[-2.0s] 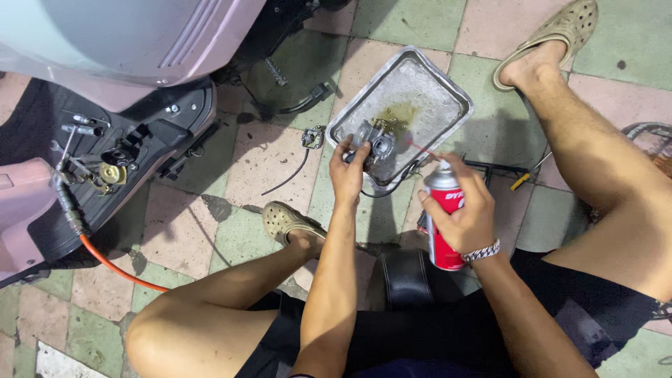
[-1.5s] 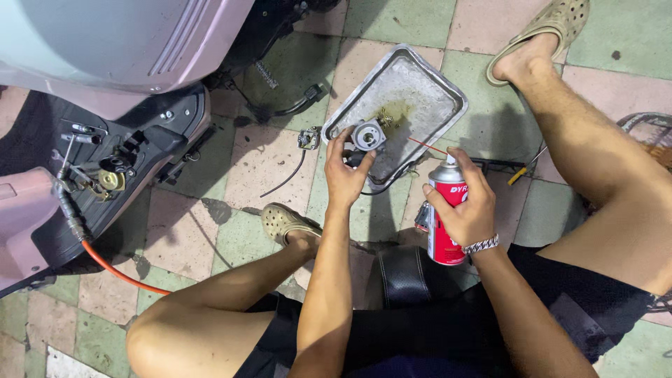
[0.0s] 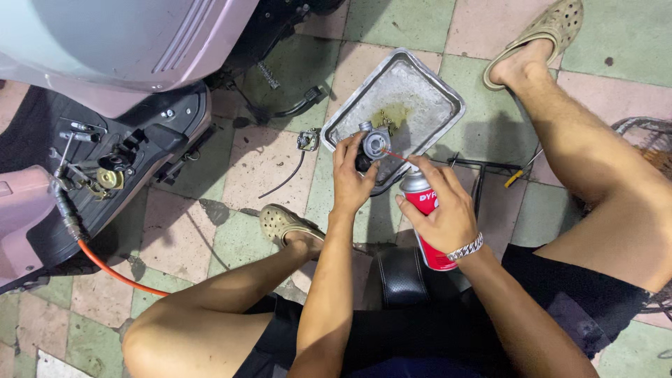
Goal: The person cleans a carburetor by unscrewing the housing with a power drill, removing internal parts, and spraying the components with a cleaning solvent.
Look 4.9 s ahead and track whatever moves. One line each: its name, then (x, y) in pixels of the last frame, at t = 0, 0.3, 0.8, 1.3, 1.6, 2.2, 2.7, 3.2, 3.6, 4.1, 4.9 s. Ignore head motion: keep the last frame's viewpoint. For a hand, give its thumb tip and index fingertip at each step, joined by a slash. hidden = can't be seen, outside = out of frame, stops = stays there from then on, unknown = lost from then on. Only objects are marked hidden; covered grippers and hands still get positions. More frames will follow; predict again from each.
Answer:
grey metal carburetor: (373, 145) (373, 145) (372, 148) (384, 154) (383, 155) (383, 156) (382, 157) (382, 157) (383, 158) (377, 157) (377, 155)
red aerosol spray can: (428, 220) (439, 216) (442, 221) (439, 231) (442, 234) (452, 227) (435, 238) (448, 223) (445, 221) (437, 219) (429, 217)
left hand: (377, 166)/(364, 132) (366, 153)/(352, 137) (347, 162)/(354, 150) (380, 179)/(368, 143) (384, 181)/(366, 147) (382, 183)/(366, 146) (382, 181)/(365, 147) (381, 182)/(366, 149) (382, 183)/(366, 149) (378, 183)/(361, 148) (374, 181)/(357, 147)
right hand: (401, 199)/(412, 157) (415, 190)/(440, 148) (421, 201)/(450, 158) (416, 211)/(435, 165) (415, 213)/(435, 167) (424, 199)/(445, 153) (402, 219)/(410, 171) (421, 195)/(437, 152) (417, 195)/(433, 149) (406, 197)/(419, 149) (398, 195)/(410, 146)

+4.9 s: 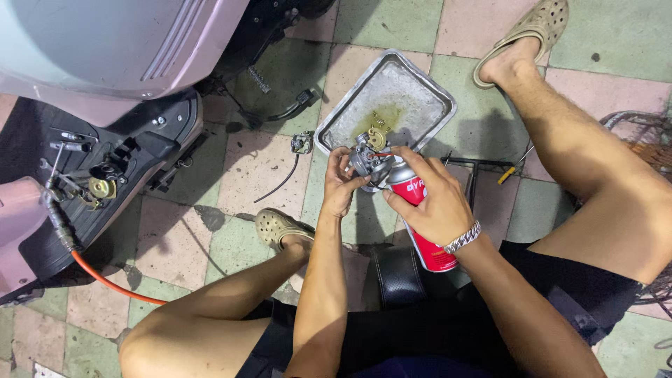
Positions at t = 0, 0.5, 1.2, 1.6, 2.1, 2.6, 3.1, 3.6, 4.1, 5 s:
red aerosol spray can: (420, 216) (419, 216) (424, 223) (421, 227) (424, 224) (427, 222) (422, 221) (428, 224) (425, 227) (435, 229)
left hand: (367, 183)/(349, 150) (367, 183)/(349, 150) (364, 182)/(345, 150) (365, 181)/(345, 150) (364, 180)/(344, 149) (365, 179)/(344, 148) (362, 178)/(341, 146) (360, 173)/(351, 144) (365, 174)/(361, 145) (364, 166)/(354, 156)
right hand: (389, 196)/(399, 146) (387, 195)/(398, 146) (392, 201)/(400, 149) (391, 206)/(401, 157) (393, 202)/(405, 154) (397, 201)/(410, 152) (394, 201)/(406, 153) (398, 204)/(409, 156) (396, 207)/(405, 161) (405, 210)/(419, 162)

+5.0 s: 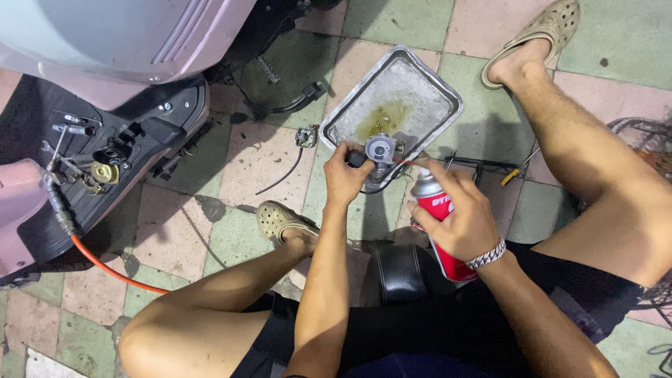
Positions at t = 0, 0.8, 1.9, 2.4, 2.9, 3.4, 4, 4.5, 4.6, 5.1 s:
grey metal carburetor: (378, 153) (376, 158) (367, 156) (369, 158) (370, 156) (369, 157) (368, 158) (363, 157) stops
red aerosol spray can: (443, 228) (438, 234) (434, 228) (426, 226) (422, 223) (417, 224) (414, 221) (428, 226) stops
left hand: (370, 162)/(360, 151) (359, 156)/(356, 158) (351, 165)/(360, 169) (351, 164)/(363, 171) (354, 163)/(367, 169) (353, 164)/(363, 172) (352, 164)/(364, 172) (347, 164)/(361, 172) stops
right hand: (413, 207)/(430, 160) (409, 218)/(420, 172) (403, 213)/(417, 169) (397, 212)/(403, 165) (393, 210)/(400, 164) (386, 207)/(391, 162) (386, 205)/(395, 159) (399, 208)/(409, 163) stops

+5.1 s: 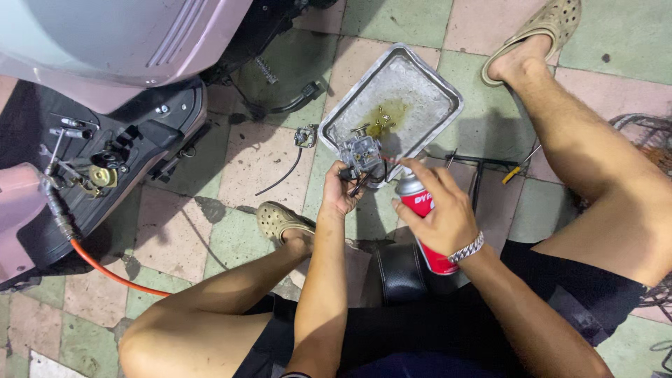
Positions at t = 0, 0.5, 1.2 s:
red aerosol spray can: (426, 223) (426, 221) (494, 127)
left hand: (345, 162)/(359, 170) (343, 161)/(357, 170) (338, 154)/(338, 154)
right hand: (397, 204)/(405, 159) (398, 201)/(410, 156) (478, 126)/(517, 98)

